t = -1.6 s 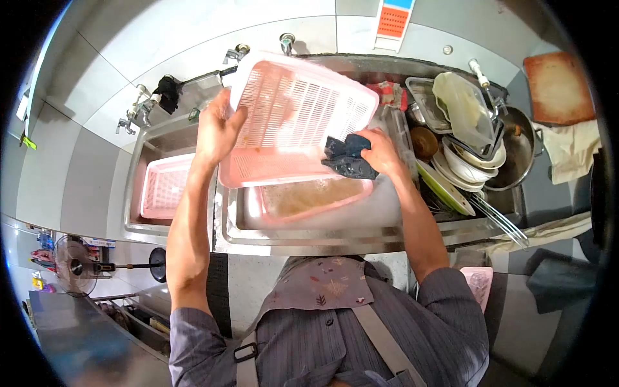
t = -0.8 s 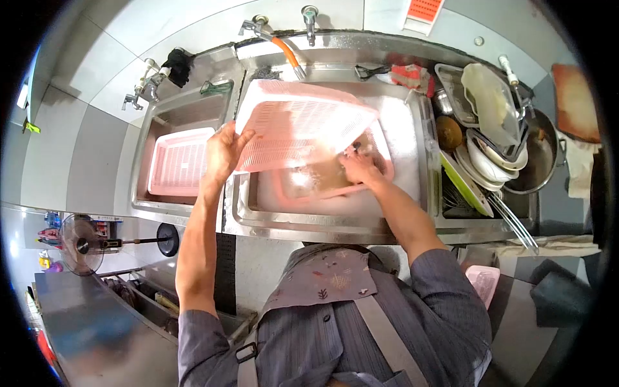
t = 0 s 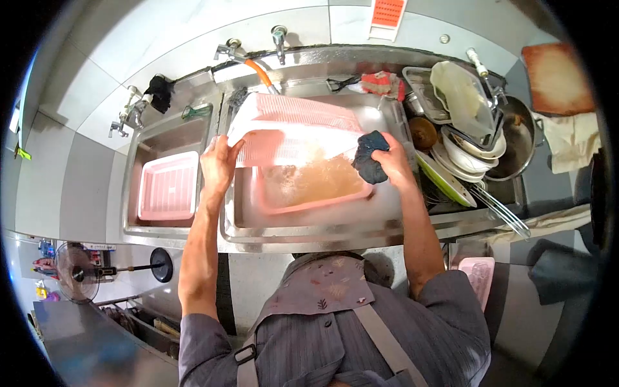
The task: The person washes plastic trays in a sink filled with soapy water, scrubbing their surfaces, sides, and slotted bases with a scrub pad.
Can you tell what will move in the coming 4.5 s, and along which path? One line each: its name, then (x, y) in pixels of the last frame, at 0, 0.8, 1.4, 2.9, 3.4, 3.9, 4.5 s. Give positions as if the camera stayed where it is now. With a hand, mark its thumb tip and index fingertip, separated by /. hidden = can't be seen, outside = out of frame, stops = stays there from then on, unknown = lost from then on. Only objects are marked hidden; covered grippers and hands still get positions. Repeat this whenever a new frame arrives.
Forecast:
large pink slotted plastic basket: (295, 131) (300, 143) (275, 151) (267, 143) (260, 145) (275, 143) (281, 145)
dark scrub pad: (370, 157) (330, 125) (357, 176) (301, 144) (332, 164) (248, 91) (285, 98)
left hand: (240, 143)/(227, 148) (249, 166)/(247, 163) (205, 161)/(211, 150) (210, 160)/(206, 155) (207, 165)/(202, 162) (236, 137)/(242, 136) (233, 152)/(236, 155)
right hand: (373, 153)/(371, 137) (334, 137)/(326, 121) (349, 166)/(341, 157) (311, 167)/(300, 160) (335, 158)/(334, 147) (275, 111)/(259, 101) (278, 91)/(267, 89)

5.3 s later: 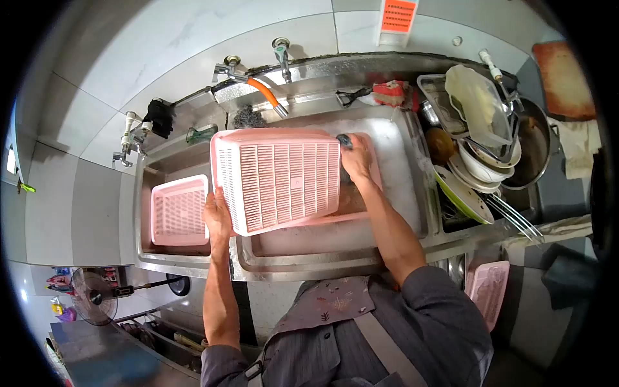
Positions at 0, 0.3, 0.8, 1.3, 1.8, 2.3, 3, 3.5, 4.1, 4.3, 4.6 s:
large pink slotted plastic basket: (280, 181) (282, 182) (278, 184) (280, 191) (287, 187) (283, 173) (303, 191) (290, 182) (304, 164) (315, 174) (316, 176)
dark scrub pad: (344, 145) (338, 153) (346, 176) (355, 143) (354, 159) (332, 233) stops
left hand: (219, 190)/(223, 195) (227, 189)/(231, 195) (216, 202)/(226, 199) (210, 204)/(222, 203) (221, 197)/(235, 201) (185, 193)/(201, 192) (241, 247)/(225, 210) (241, 236)/(221, 209) (245, 204)/(243, 195) (258, 204)/(254, 198) (262, 200)/(255, 200)
right hand: (342, 147)/(343, 137) (314, 173)/(306, 159) (349, 180)/(344, 173) (346, 142)/(340, 134) (342, 180)/(346, 171) (379, 105)/(351, 113) (389, 169)/(384, 133) (383, 166)/(379, 126) (375, 148)/(375, 138) (374, 155)/(373, 148) (372, 148)/(372, 142)

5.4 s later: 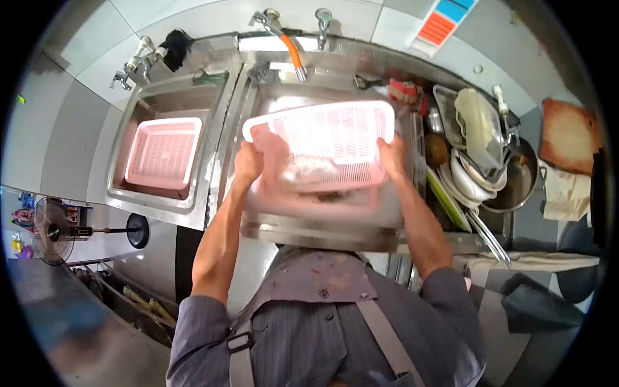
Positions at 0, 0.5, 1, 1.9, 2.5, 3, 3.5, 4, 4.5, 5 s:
large pink slotted plastic basket: (321, 145) (330, 132) (332, 120) (309, 119) (337, 115) (341, 127) (345, 131) (333, 149) stops
left hand: (258, 153)/(251, 147) (271, 155)/(263, 148) (312, 150)/(308, 151) (316, 132)/(318, 134) (307, 179)/(306, 170) (333, 145)/(329, 142) (322, 149)/(318, 147) (319, 175)/(313, 172) (330, 175)/(323, 170) (318, 175)/(318, 176)
right hand: (380, 141)/(382, 136) (398, 137)/(398, 119) (411, 132)/(412, 115) (383, 137)/(386, 117) (409, 135)/(410, 123) (406, 150)/(407, 141) (399, 156)/(397, 146) (391, 159)/(389, 152) (386, 164)/(385, 153) (389, 163)/(390, 154)

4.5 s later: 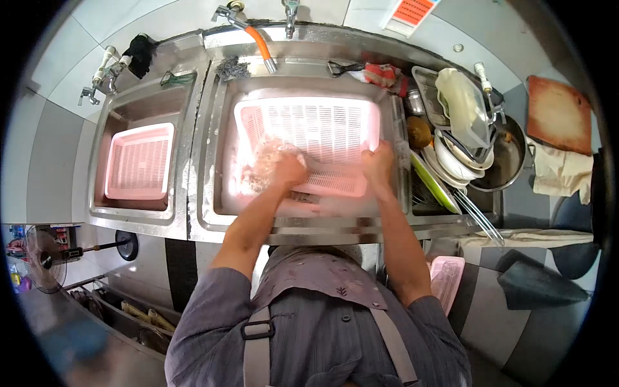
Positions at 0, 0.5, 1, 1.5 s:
large pink slotted plastic basket: (309, 143) (312, 140) (319, 122) (319, 129)
left hand: (310, 167)/(303, 163) (298, 169)/(298, 169) (284, 178)/(281, 175) (289, 169)/(278, 172)
right hand: (368, 152)/(366, 141) (370, 151)/(371, 141) (402, 140)/(402, 115) (402, 127)/(402, 113)

